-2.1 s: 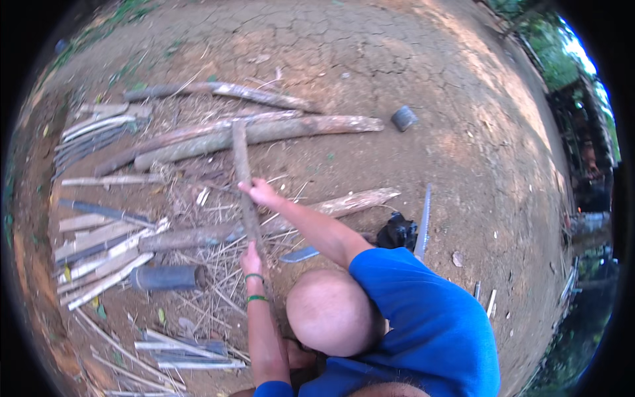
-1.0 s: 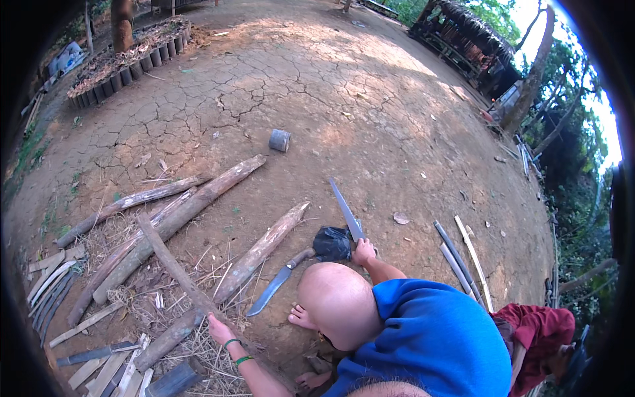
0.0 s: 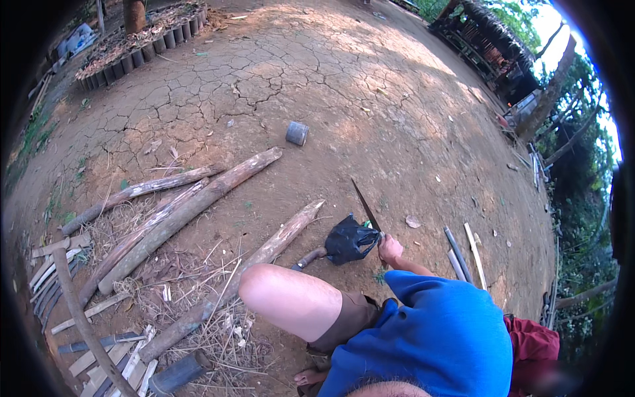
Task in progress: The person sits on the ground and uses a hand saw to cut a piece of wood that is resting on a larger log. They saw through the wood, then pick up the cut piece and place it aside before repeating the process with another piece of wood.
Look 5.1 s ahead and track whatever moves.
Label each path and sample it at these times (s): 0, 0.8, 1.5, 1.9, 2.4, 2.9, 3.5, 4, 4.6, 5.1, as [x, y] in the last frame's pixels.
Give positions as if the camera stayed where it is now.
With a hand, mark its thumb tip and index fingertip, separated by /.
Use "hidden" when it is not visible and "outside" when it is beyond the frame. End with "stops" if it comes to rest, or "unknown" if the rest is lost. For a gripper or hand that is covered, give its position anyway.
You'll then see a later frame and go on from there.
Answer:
long thin wooden branch: [96, 346] [176, 368] [197, 377] [202, 379] [204, 381] [203, 379] [202, 376] [202, 378] stops
hand saw: [370, 214] [140, 273] [197, 366] [207, 363] [208, 360] [200, 370] [210, 362] [192, 370] [207, 358] [191, 371]
left hand: [130, 377]/[143, 383] [182, 380]/[189, 379] [193, 379]/[203, 381] [195, 377]/[203, 379] [196, 376]/[202, 377] [210, 376]/[202, 381] stops
right hand: [386, 239]/[389, 238] [176, 274]/[180, 265] [222, 368]/[230, 364] [229, 363]/[237, 358] [233, 359]/[244, 354] [228, 368]/[238, 364] [225, 368]/[233, 364] [213, 366]/[223, 362] [228, 358]/[235, 354] [210, 369]/[218, 364]

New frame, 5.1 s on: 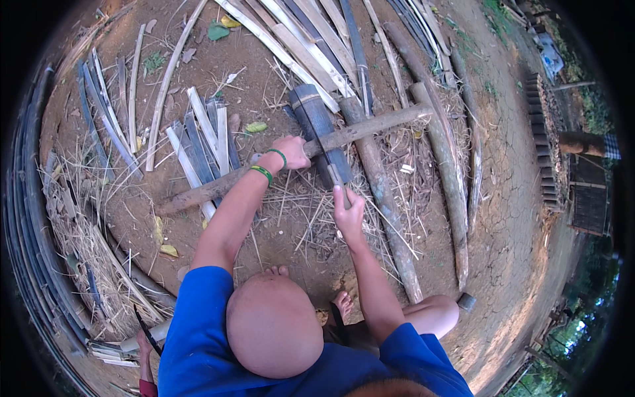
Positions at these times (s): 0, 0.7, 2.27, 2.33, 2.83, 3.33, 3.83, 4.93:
long thin wooden branch: [299, 152] [299, 166] [304, 167] [302, 164] [306, 165] [308, 161] [310, 154] [311, 155]
hand saw: [322, 151] [332, 164] [329, 149] [328, 150] [340, 176] [344, 188] [347, 204] [353, 163]
left hand: [304, 166]/[299, 151] [308, 171]/[304, 161] [312, 171]/[310, 153] [308, 169]/[305, 151] [310, 173]/[306, 160] [315, 177]/[307, 159] [306, 162]/[305, 150] [306, 162]/[303, 151]
right hand: [337, 190]/[338, 202] [350, 216]/[349, 225] [345, 186]/[346, 196] [342, 186]/[342, 195] [353, 224]/[351, 232] [357, 238]/[354, 249] [357, 245]/[354, 251] [374, 207]/[367, 216]

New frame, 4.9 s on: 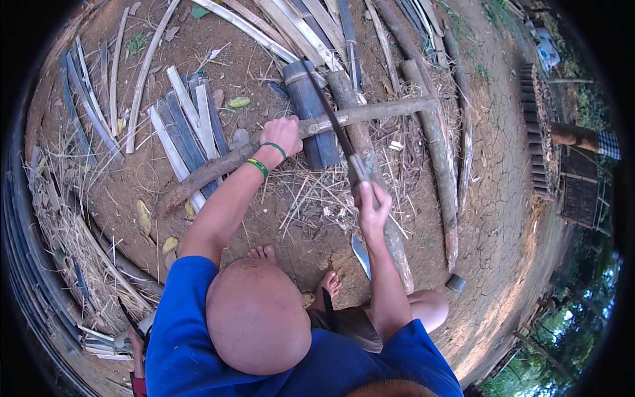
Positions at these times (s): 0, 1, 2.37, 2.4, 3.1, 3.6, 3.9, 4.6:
long thin wooden branch: [297, 130] [294, 137] [301, 146] [303, 145] [299, 131] stops
hand saw: [341, 137] [340, 182] [335, 169] [329, 144] [324, 142] [329, 153] [323, 128] [322, 130]
left hand: [292, 137]/[289, 125] [300, 145]/[294, 134] [304, 153]/[301, 144] [305, 153]/[302, 143] [302, 146]/[296, 142] [297, 140]/[294, 128] stops
right hand: [363, 183]/[355, 192] [355, 237]/[355, 246] [336, 198]/[335, 209] [334, 189]/[333, 200] [331, 183]/[329, 191] [339, 201]/[337, 213] [333, 174]/[333, 186] [333, 172]/[331, 181]

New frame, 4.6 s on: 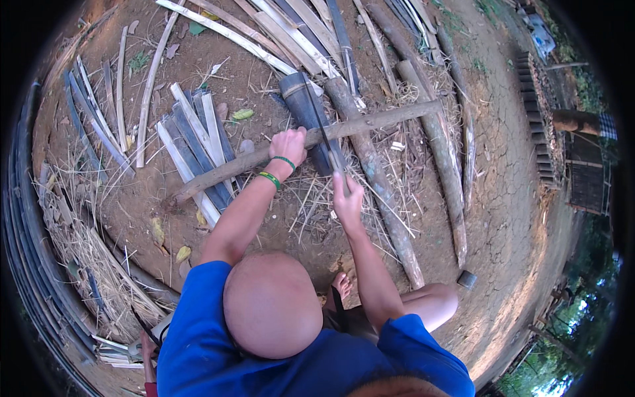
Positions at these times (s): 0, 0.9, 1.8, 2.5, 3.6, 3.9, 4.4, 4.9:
long thin wooden branch: [305, 140] [306, 154] [303, 152] [301, 141] [300, 138] [302, 136] [306, 150] [303, 150]
hand saw: [323, 136] [330, 153] [339, 174] [327, 149] [338, 179] [335, 161] [340, 179] [342, 173]
left hand: [302, 149]/[299, 137] [301, 162]/[297, 151] [299, 162]/[297, 151] [299, 158]/[296, 147] [301, 149]/[296, 135] [301, 146]/[297, 130] [313, 153]/[309, 134] [319, 159]/[303, 144]
right hand: [336, 175]/[335, 184] [341, 194]/[341, 204] [350, 218]/[347, 223] [340, 194]/[339, 202] [352, 225]/[350, 233] [348, 208]/[347, 216] [345, 223]/[345, 232] [357, 215]/[354, 229]

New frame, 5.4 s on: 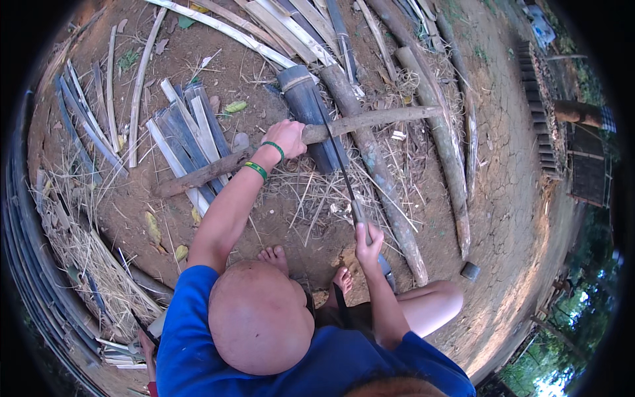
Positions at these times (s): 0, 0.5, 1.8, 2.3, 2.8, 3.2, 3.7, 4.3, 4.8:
long thin wooden branch: [299, 137] [244, 153] [238, 147] stops
short sawn piece of wood: hidden [388, 151] [392, 128] [348, 133] [330, 179] [326, 183] [284, 182] [289, 187] [293, 188]
hand saw: [344, 174] [351, 159] [219, 82] [216, 112] stops
machete with wooden handle: [385, 266] [385, 266] [385, 266] [385, 266] [385, 266] [385, 266] [385, 266] [380, 251] [383, 246]
left hand: [301, 146]/[299, 134] [302, 135]/[298, 120] [227, 119]/[207, 104] [340, 139]/[335, 121] [321, 155]/[348, 165] [337, 176]/[333, 173] [298, 150]/[296, 157] [300, 159]/[301, 167] [309, 174]/[304, 172]
right hand: [357, 209]/[355, 218] [365, 205]/[362, 217] [396, 145]/[402, 126] [353, 162]/[369, 143] [367, 158]/[378, 144] [374, 157]/[374, 160] [382, 259]/[386, 254] [385, 267]/[392, 260] [394, 260]/[398, 252]

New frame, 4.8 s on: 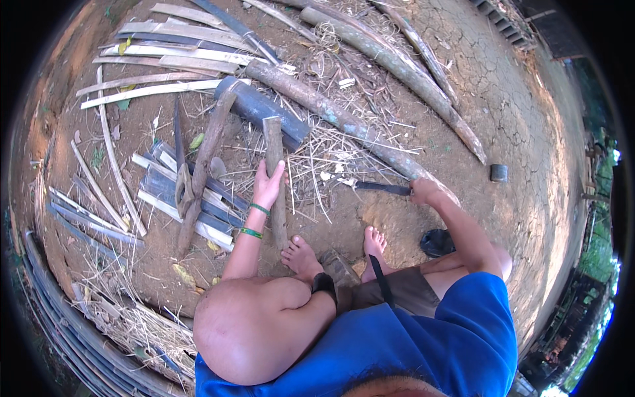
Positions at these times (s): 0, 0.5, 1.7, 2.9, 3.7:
short sawn piece of wood: [276, 181] [321, 160] [398, 126] [338, 142] [277, 182]
machete with wooden handle: [392, 189] [411, 192] stops
black plastic bag: [438, 243] [438, 243] [438, 243] [443, 239] [442, 223]
left hand: [281, 161]/[279, 162] [327, 178]/[314, 164] [420, 132]/[405, 123] [362, 156]/[352, 147] [274, 198]/[261, 182]
right hand: [412, 197]/[413, 188] [338, 152]/[341, 155] [467, 126]/[456, 124] [466, 243]/[469, 236] [395, 182]/[407, 159]

